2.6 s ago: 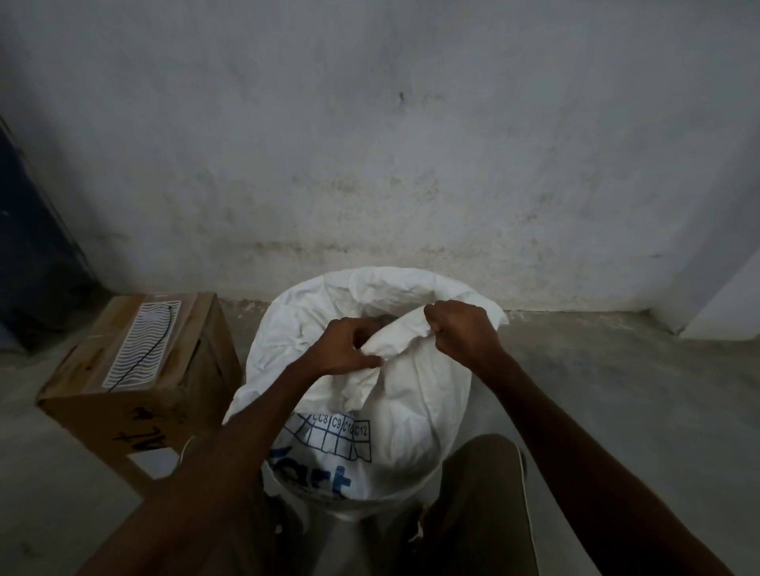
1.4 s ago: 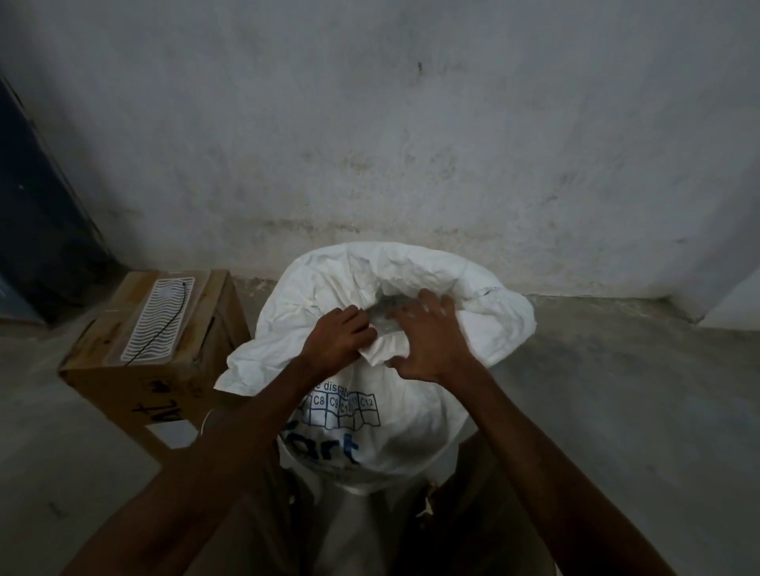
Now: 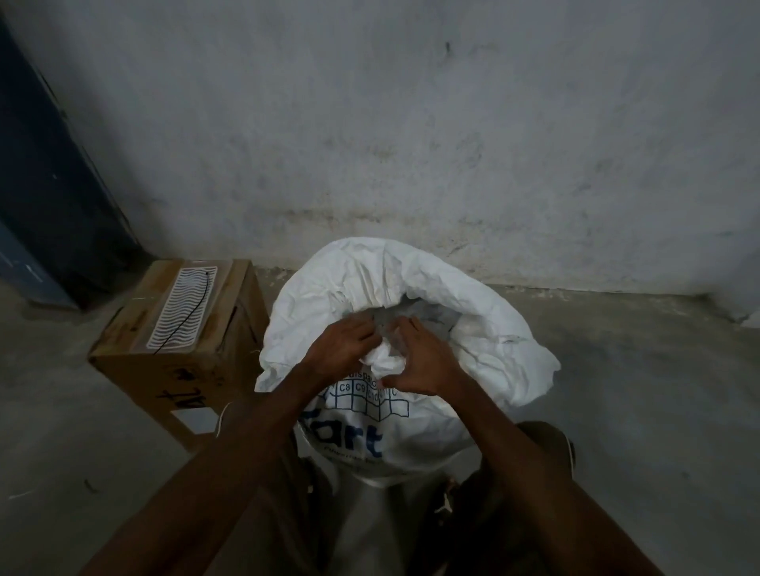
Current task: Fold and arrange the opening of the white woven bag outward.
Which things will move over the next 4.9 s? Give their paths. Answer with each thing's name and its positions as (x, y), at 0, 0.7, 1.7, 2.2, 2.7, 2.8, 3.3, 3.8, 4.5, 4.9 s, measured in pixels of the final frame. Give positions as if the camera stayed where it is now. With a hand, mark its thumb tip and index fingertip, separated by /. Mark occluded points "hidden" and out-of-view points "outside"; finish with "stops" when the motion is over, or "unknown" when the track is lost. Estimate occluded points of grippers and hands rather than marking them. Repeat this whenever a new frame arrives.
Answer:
white woven bag with blue print: (394, 354) (386, 352) (395, 346) (393, 348) (400, 347) (401, 349) (394, 340) (399, 344) (395, 338) (401, 353)
left hand: (361, 357)/(372, 345) (351, 362)/(358, 359) (311, 343)/(302, 346) (310, 337)/(322, 338) (297, 338)/(311, 337) (302, 332)/(319, 339) (306, 347)/(313, 351) (311, 328)/(277, 340) (298, 320)/(313, 326) (321, 352)/(321, 340)
right hand: (379, 382)/(390, 337) (369, 386)/(377, 360) (361, 384)/(365, 377) (349, 390)/(364, 373) (322, 387)/(341, 360) (323, 381)/(342, 366) (315, 373)/(332, 361) (311, 375)/(329, 366) (318, 350)/(322, 341) (340, 321)/(336, 308)

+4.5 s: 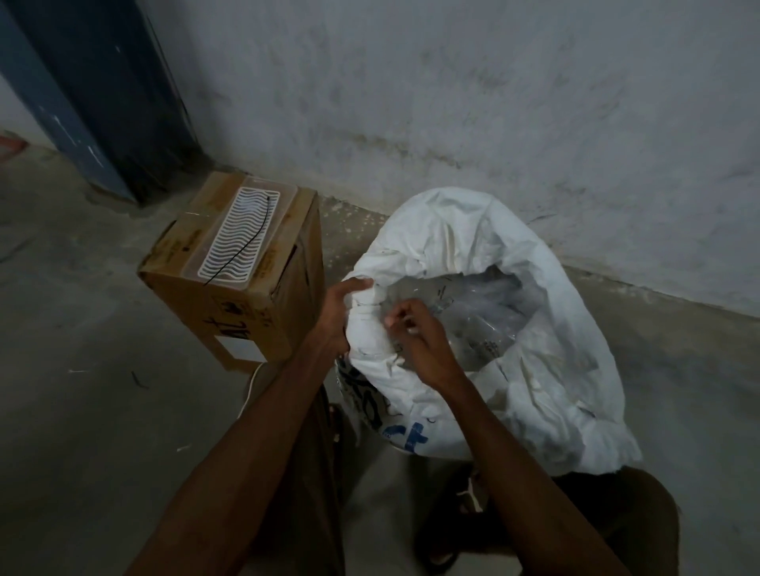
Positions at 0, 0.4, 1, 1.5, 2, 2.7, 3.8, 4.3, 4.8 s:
white woven bag with blue print: (481, 333) (482, 350) (478, 340) (478, 350) (483, 356) (465, 352) (467, 353) (469, 352) (478, 353)
left hand: (369, 283)/(384, 293) (392, 331)/(390, 312) (389, 289)/(386, 273) (417, 283)/(416, 232) (404, 275)/(395, 240) (420, 267)/(441, 210) (508, 246)/(484, 251) (538, 250)/(520, 253) (562, 265)/(546, 269)
right hand: (388, 326)/(393, 317) (415, 292)/(411, 275) (444, 294)/(426, 255) (434, 276)/(430, 260) (453, 271)/(452, 252) (478, 260)/(488, 249) (524, 296)/(541, 266) (528, 298)/(538, 271) (539, 300)/(544, 286)

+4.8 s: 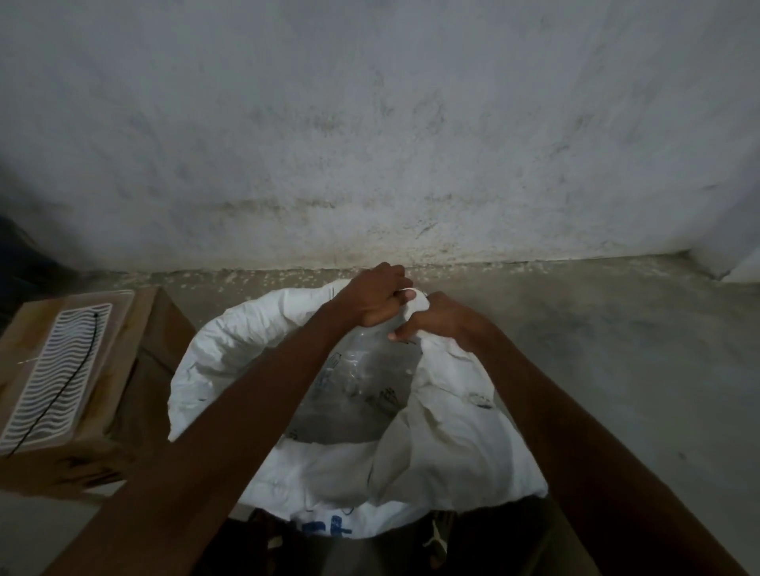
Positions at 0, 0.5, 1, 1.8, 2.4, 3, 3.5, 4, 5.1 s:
white woven bag with blue print: (356, 412) (355, 409) (344, 407) (345, 415) (348, 416) (346, 419) (360, 419) (348, 419) (337, 460)
left hand: (409, 292)/(402, 299) (414, 293)/(416, 289) (422, 296)/(423, 289) (445, 305)/(429, 309) (456, 307)/(461, 303) (463, 328)/(460, 321) (478, 335)/(476, 304) (434, 412)/(436, 372) (419, 449)/(428, 418)
right hand: (395, 338)/(399, 319) (406, 331)/(420, 306) (415, 340)/(420, 320) (429, 347)/(445, 338) (445, 355)/(454, 348) (448, 368)/(459, 360) (474, 374)/(475, 366) (477, 348)/(478, 343) (460, 431)/(497, 373)

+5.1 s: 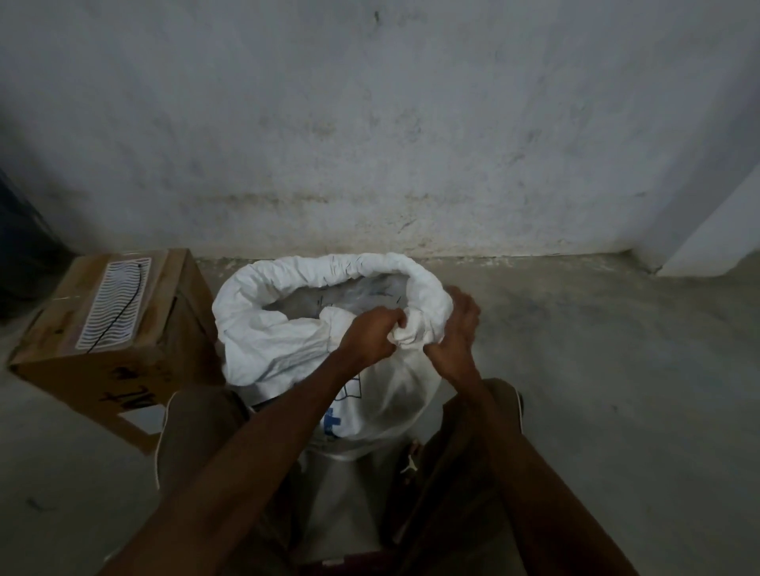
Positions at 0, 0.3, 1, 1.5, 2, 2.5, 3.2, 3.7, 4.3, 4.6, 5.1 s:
white woven bag with blue print: (336, 353) (338, 352) (341, 343) (341, 341) (343, 344) (339, 338) (337, 337) (336, 331) (337, 328) (338, 330) (344, 329)
left hand: (394, 348)/(401, 327) (390, 367)/(401, 339) (365, 366)/(376, 349) (327, 357)/(334, 342) (317, 380)/(328, 333) (312, 382)/(311, 367) (261, 351)/(264, 342) (246, 335)/(260, 334) (291, 336)/(309, 331) (265, 334)/(271, 344) (260, 318)/(244, 324)
right hand: (422, 328)/(449, 291) (427, 362)/(411, 336) (390, 362)/(393, 348) (371, 386)/(374, 342) (367, 378)/(352, 367) (320, 387)/(328, 359) (323, 399)/(324, 375) (289, 378)/(297, 368) (279, 377)/(293, 362) (277, 382)/(293, 362) (294, 383)/(286, 364)

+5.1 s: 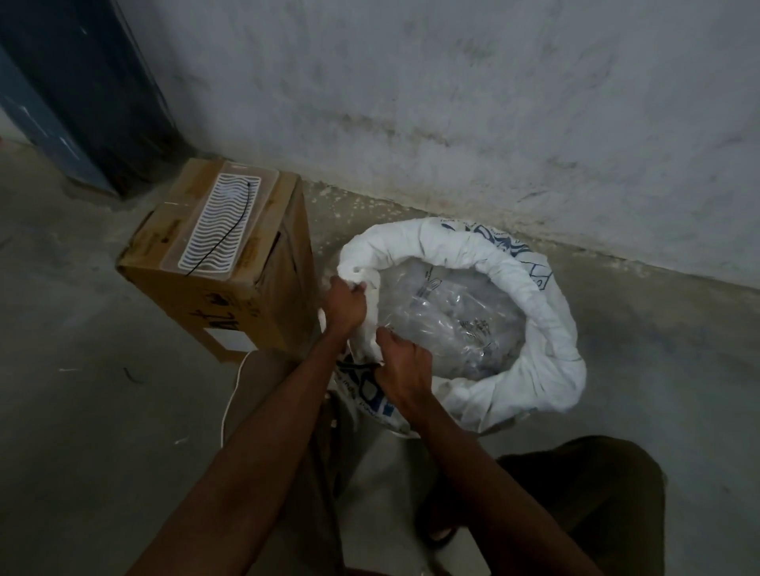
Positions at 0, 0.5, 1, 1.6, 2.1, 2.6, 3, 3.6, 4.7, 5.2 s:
right hand: (385, 369)/(381, 347) (395, 311)/(396, 291) (405, 277)/(401, 246) (433, 271)/(441, 217) (457, 244)/(458, 241) (487, 259)/(491, 253) (502, 242)/(524, 237) (530, 233)/(537, 249) (568, 265)/(549, 282) (584, 285)/(559, 290)

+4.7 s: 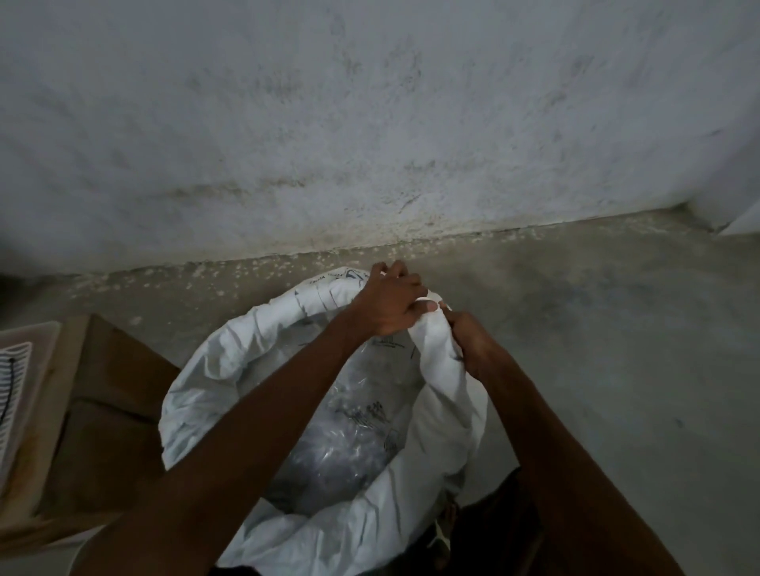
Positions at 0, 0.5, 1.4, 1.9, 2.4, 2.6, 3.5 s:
white woven bag with blue print: (327, 425) (325, 428) (320, 424) (325, 435) (328, 454) (329, 453) (330, 484)
left hand: (431, 304)/(416, 304) (445, 316)/(442, 305) (457, 342)/(441, 334) (457, 469)/(424, 418) (454, 506)/(437, 452) (436, 555)/(408, 475) outside/(317, 556)
right hand: (438, 304)/(430, 323) (460, 321)/(440, 332) (474, 351)/(471, 371) (472, 379)/(455, 386) (467, 442)/(468, 445) (468, 431)/(457, 438) outside/(424, 532)

